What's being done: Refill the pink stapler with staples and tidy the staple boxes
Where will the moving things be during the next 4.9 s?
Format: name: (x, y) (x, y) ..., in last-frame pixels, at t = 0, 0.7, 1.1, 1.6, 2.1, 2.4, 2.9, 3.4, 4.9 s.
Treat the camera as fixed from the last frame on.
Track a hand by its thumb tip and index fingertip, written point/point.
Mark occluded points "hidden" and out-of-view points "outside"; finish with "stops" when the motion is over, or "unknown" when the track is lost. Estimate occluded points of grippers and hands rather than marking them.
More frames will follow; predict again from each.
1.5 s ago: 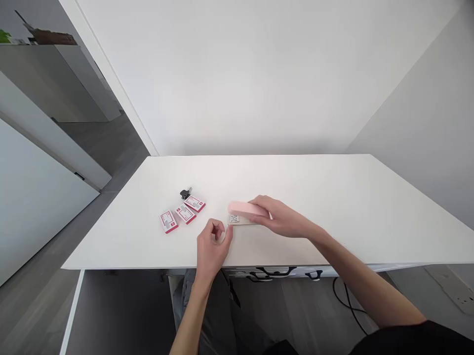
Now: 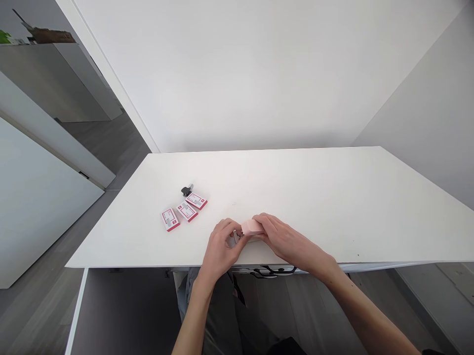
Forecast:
pink stapler: (250, 230) (261, 233) (276, 234) (281, 228) (288, 215) stops
red and white staple box: (196, 200) (196, 200) (196, 200) (196, 200) (196, 200) (198, 203) (224, 217) (250, 238) (261, 232)
left hand: (248, 232)/(242, 239) (256, 240)/(253, 230) (255, 241)/(254, 233) (250, 232)/(249, 218) (220, 214)/(214, 201) (204, 204)/(189, 193) (231, 224)/(222, 210) (253, 243)/(246, 230) (244, 235)/(245, 224)
right hand: (259, 235)/(254, 236) (272, 232)/(271, 225) (293, 232)/(294, 223) (298, 230)/(300, 220) (303, 220)/(307, 212) (306, 217)/(313, 207) (325, 222)/(329, 212) (276, 247)/(270, 241) (275, 232)/(278, 223)

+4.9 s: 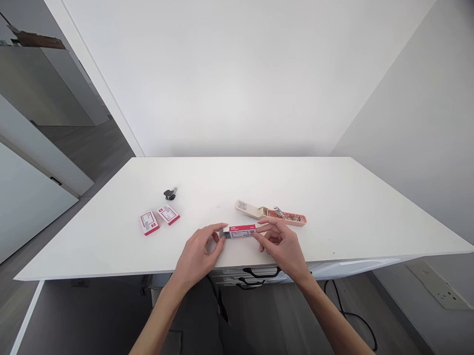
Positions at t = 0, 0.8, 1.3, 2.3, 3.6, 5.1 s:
red and white staple box: (241, 232) (237, 235) (224, 229) stops
right hand: (255, 233)/(258, 225) (258, 240)/(252, 240) (240, 225)/(234, 223) (237, 223)/(236, 219) (244, 222)/(242, 216) (244, 225)/(238, 217)

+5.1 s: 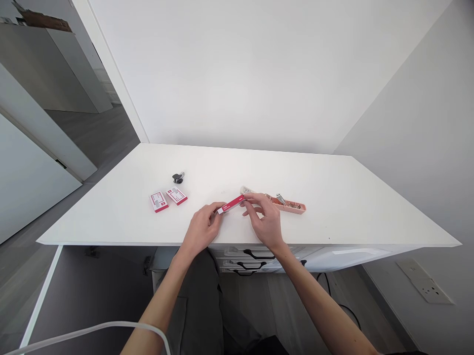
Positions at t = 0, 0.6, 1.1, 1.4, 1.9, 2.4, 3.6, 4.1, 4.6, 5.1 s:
red and white staple box: (231, 204) (232, 204) (232, 205) (233, 204) (235, 202) (238, 199) (239, 199) (237, 206) (235, 209) (232, 210)
left hand: (221, 213)/(228, 206) (222, 211)/(229, 209) (225, 212)/(231, 207) (226, 212)/(231, 206) (224, 210)/(229, 209) (221, 206)/(227, 207) (226, 211)/(226, 199) (226, 209)/(227, 212) (231, 216)/(228, 221) (222, 206)/(223, 207)
right hand: (248, 203)/(242, 196) (245, 204)/(244, 197) (245, 204)/(243, 200) (247, 204)/(245, 198) (246, 204)/(248, 197) (248, 200)/(251, 195) (249, 199)/(253, 197) (247, 201)/(249, 201) (242, 204)/(238, 197) (239, 207)/(235, 204)

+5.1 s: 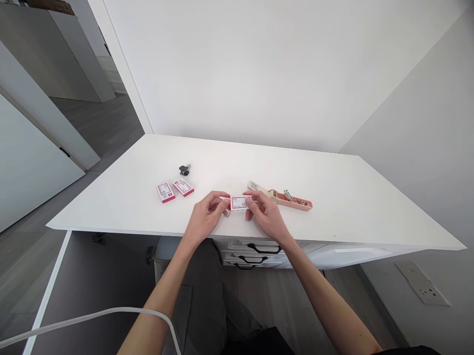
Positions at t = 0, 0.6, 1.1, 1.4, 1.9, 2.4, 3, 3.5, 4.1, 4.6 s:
left hand: (230, 197)/(230, 199) (233, 200)/(233, 196) (233, 204)/(234, 198) (232, 206)/(233, 200) (234, 204)/(233, 200) (234, 204)/(233, 200) (229, 202)/(233, 201) (238, 205)/(235, 202) (237, 204)/(228, 205) (238, 210)/(229, 212)

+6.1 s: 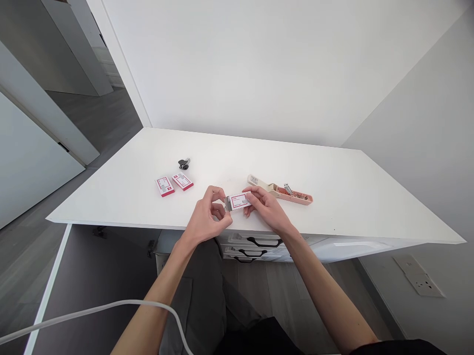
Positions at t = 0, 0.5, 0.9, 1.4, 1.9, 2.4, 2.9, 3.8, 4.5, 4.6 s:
left hand: (229, 216)/(223, 200) (230, 218)/(223, 202) (230, 212)/(222, 204) (229, 207)/(227, 207) (233, 203)/(226, 196) (234, 201)/(225, 196) (237, 204)/(226, 203) (234, 206)/(225, 207) stops

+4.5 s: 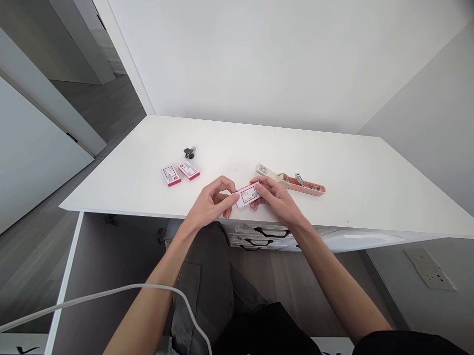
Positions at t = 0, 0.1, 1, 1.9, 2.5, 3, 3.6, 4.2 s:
red and white staple box: (248, 194) (247, 195) (245, 194) (244, 188) (244, 193) (229, 173) (203, 151) (203, 151)
left hand: (242, 195)/(233, 194) (241, 194)/(232, 194) (239, 191)/(229, 193) (239, 188)/(240, 183) (242, 195)/(242, 187) (207, 167)/(205, 177) (227, 184)/(224, 183) (240, 195)/(239, 193)
right hand: (256, 185)/(250, 185) (255, 185)/(249, 185) (253, 184)/(248, 185) (254, 181)/(248, 183) (252, 185)/(247, 186) (233, 165)/(234, 172) (272, 201)/(265, 204) (342, 184)/(331, 190)

